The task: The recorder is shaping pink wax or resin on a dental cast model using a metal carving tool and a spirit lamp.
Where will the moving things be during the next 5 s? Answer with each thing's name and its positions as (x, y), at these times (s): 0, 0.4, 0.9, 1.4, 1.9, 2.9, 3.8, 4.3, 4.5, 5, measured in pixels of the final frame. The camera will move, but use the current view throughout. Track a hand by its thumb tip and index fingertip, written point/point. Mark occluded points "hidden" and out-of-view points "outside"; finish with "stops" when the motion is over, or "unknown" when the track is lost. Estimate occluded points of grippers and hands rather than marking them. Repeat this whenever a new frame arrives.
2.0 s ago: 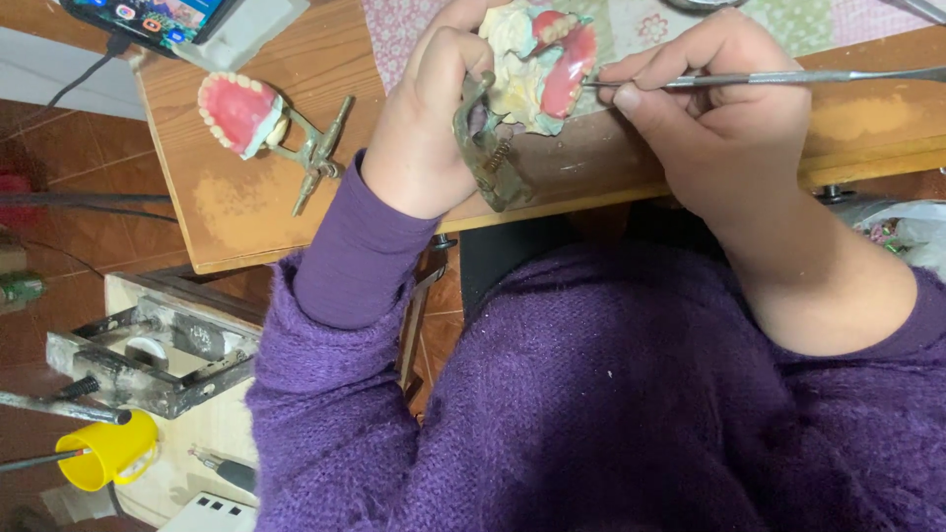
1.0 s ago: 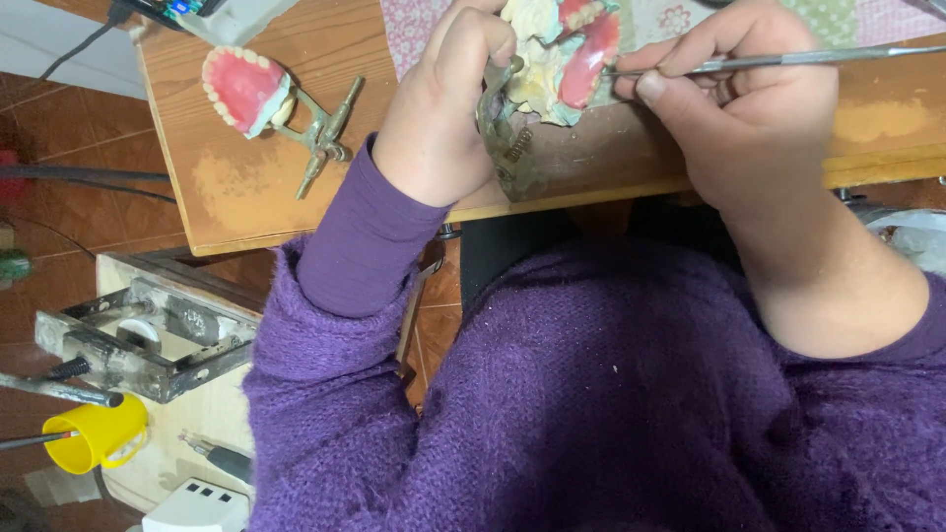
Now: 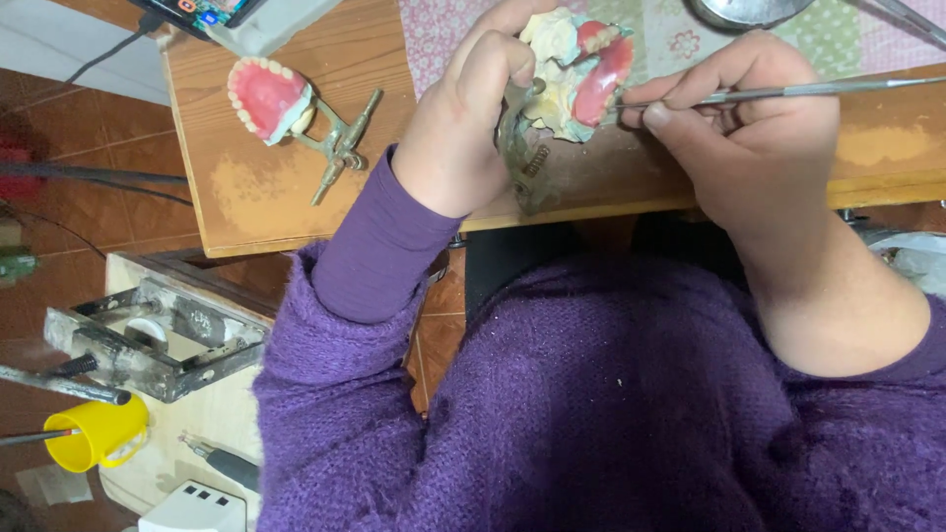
metal wax carving tool: (791, 90) (779, 94) (779, 91) (778, 97) (811, 84) (805, 78) stops
left hand: (522, 122)/(517, 85) (520, 107)/(519, 81) (523, 112)/(523, 81) (506, 117)/(525, 78) (506, 112)/(518, 74) (523, 119)/(532, 22) (512, 126)/(528, 37) (515, 125)/(528, 18) (517, 123)/(529, 20) (531, 119)/(532, 26)
right hand: (653, 115)/(685, 103) (641, 118)/(677, 108) (643, 112)/(679, 105) (645, 121)/(681, 111) (691, 95)/(731, 83) (668, 99)/(701, 87) (677, 98)/(704, 86) (670, 100)/(703, 88) (675, 97)/(708, 86) (675, 96)/(706, 81)

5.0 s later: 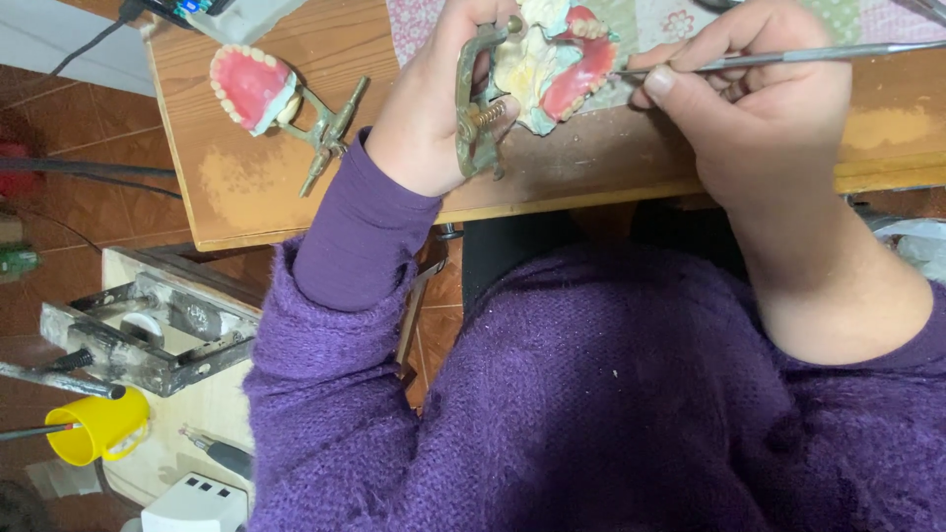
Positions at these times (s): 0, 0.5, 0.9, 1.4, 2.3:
metal wax carving tool: (791, 56) (793, 59) (803, 55) (798, 55) (773, 79)
right hand: (662, 80)/(693, 64) (661, 85)/(694, 71) (673, 69)/(692, 72) (665, 79)/(690, 69) (646, 89)/(688, 86)

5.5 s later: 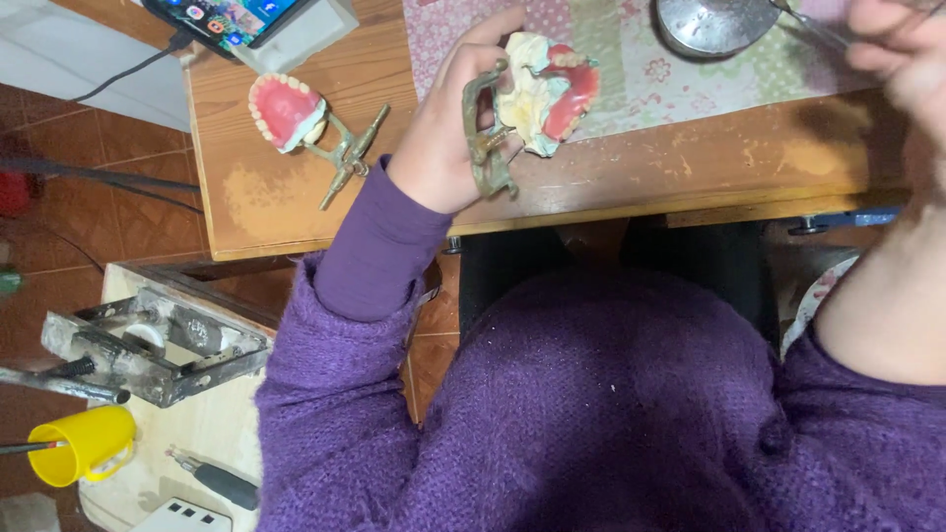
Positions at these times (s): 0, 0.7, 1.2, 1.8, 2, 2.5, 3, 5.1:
dental cast with pink wax denture on brass articulator: (529, 103) (534, 98) (533, 102) (538, 101) (540, 103) (540, 102) (536, 89) (527, 81)
metal wax carving tool: hidden (829, 84) (728, 150) (718, 155) (720, 153) (723, 155) (757, 121) outside
left hand: (519, 135)/(505, 82) (535, 131)/(503, 83) (517, 142)/(502, 91) (516, 137)/(507, 89) (516, 140)/(508, 86) (518, 139)/(510, 87) (532, 130)/(511, 44) (489, 3)/outside
right hand: (895, 79)/(876, 17) (761, 76)/(737, 80) (633, 125)/(670, 124) (628, 131)/(656, 133) (630, 128)/(663, 127) (632, 129)/(663, 129) (704, 83)/(710, 77) unknown

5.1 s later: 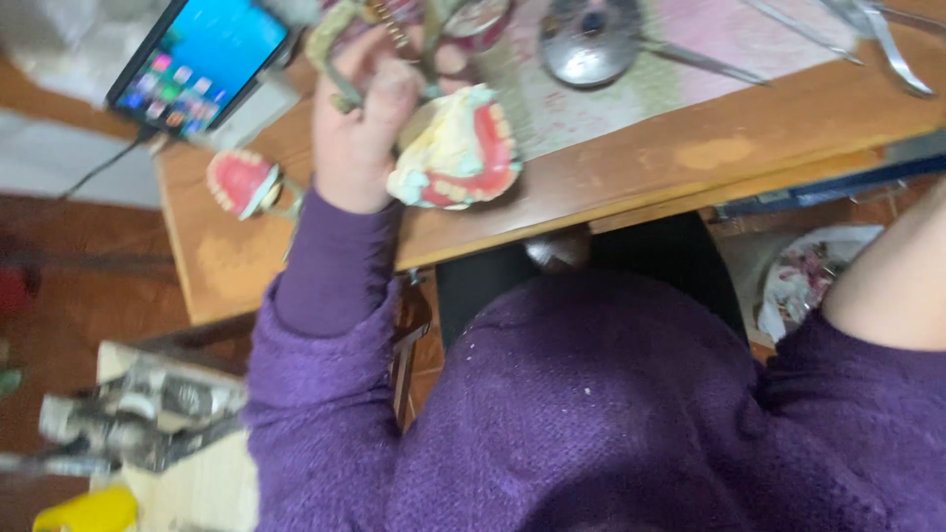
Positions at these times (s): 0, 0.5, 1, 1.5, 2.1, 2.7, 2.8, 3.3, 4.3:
dental cast with pink wax denture on brass articulator: (448, 136) (487, 106) (483, 91) (465, 91) (486, 89) (471, 87) (471, 87) (468, 80) (478, 87)
translucent squeeze-bottle spirit torch: hidden hidden (606, 170) (585, 189) (566, 186) (585, 183) (594, 178) (601, 168) (582, 179)
left hand: (401, 82)/(399, 28) (460, 81)/outside (483, 139)/(437, 63) (426, 139)/(442, 26) (427, 159)/(430, 111) (431, 103)/(412, 58) (431, 100)/(408, 57) (423, 104)/(373, 57) (418, 129)/(398, 19)

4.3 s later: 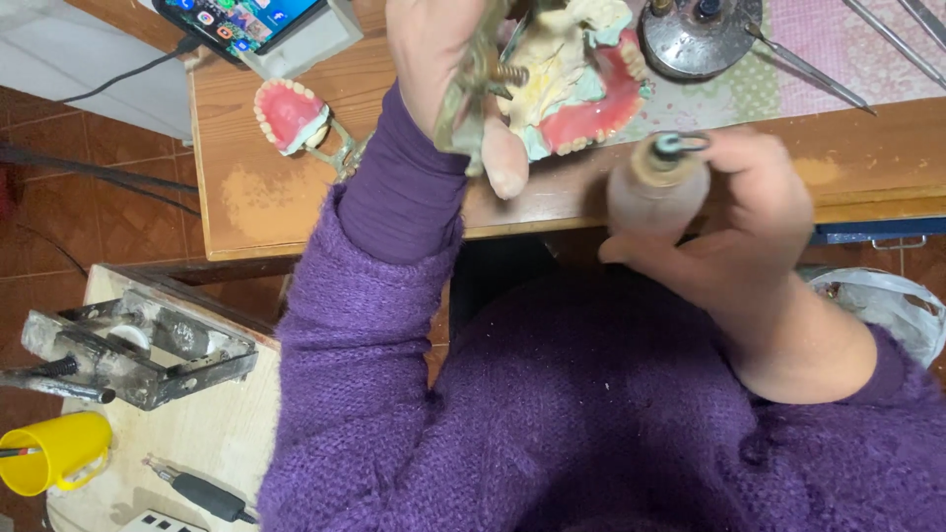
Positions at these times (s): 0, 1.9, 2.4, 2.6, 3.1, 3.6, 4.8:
dental cast with pink wax denture on brass articulator: (554, 77) (568, 123) (579, 126) (577, 134) stops
metal wax carving tool: (894, 43) (894, 43) (870, 78) (860, 94) (830, 138) (780, 149) (783, 135)
left hand: (481, 109)/outside (582, 73)/(588, 47) (588, 91)/(589, 85) (589, 97)/(586, 90) (579, 92)/(564, 98) (581, 92)/(590, 80) (582, 94)/(595, 76)

